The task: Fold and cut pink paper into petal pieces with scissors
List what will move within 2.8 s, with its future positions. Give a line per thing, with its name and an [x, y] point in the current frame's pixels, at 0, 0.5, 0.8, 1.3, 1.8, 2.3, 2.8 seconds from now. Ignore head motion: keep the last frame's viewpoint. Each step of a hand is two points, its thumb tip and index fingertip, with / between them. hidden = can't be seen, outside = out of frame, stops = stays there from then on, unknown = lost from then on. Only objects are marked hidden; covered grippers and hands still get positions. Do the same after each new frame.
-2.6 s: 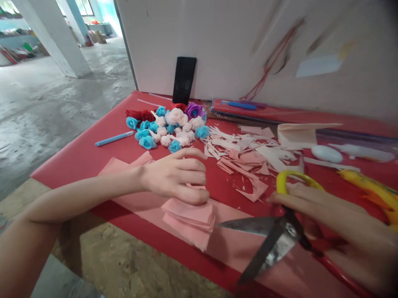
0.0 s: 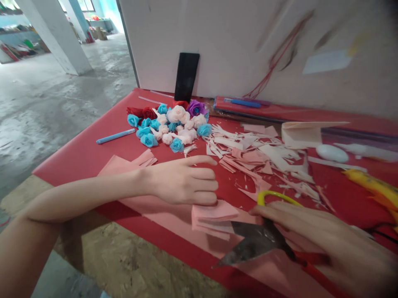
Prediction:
right hand: [298, 234]/[255, 213] [294, 233]/[257, 220] [289, 226]/[257, 222] [298, 227]/[267, 220] [295, 232]/[260, 212] [286, 222]/[263, 220] [291, 225]/[261, 214]

